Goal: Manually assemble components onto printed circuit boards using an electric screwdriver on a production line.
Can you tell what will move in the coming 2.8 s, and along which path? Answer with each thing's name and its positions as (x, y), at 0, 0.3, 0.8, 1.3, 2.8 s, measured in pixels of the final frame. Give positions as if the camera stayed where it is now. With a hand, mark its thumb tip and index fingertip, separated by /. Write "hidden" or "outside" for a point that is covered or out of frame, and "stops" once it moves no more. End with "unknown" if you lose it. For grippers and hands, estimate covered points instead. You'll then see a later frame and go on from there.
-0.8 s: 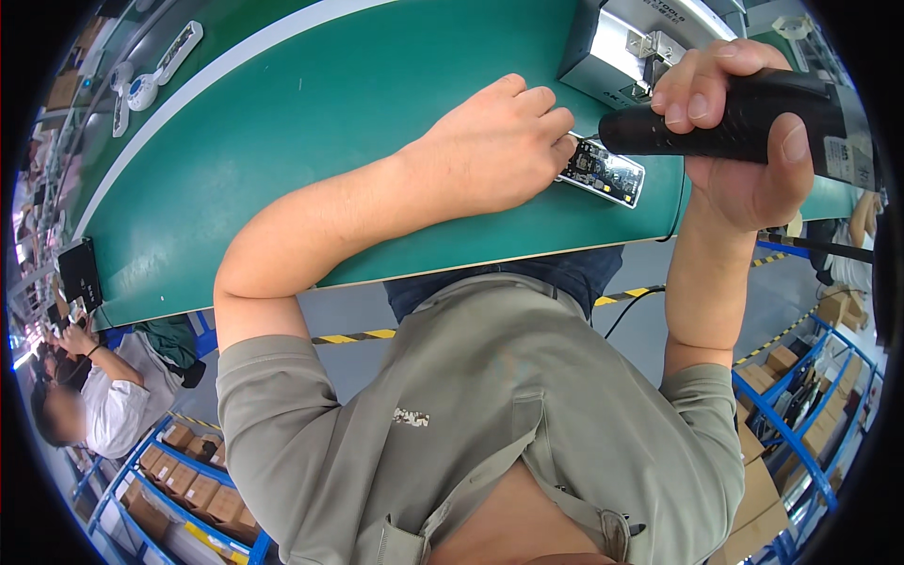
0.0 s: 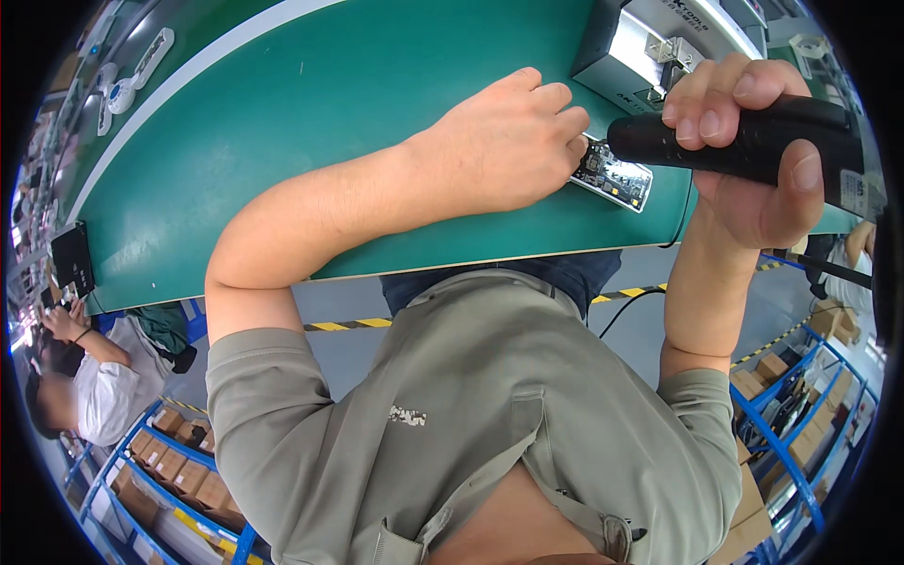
black electric screwdriver: (746, 143) (747, 132) (757, 122) (764, 100) (789, 131)
left hand: (548, 162)/(567, 135) (550, 155)/(568, 128) (553, 149)/(570, 123) (574, 155)/(592, 130) (597, 119)/(622, 100)
right hand: (806, 167)/(738, 62) (800, 164)/(733, 59) (801, 149)/(738, 52) (702, 107)/(711, 61) (774, 133)/(762, 85)

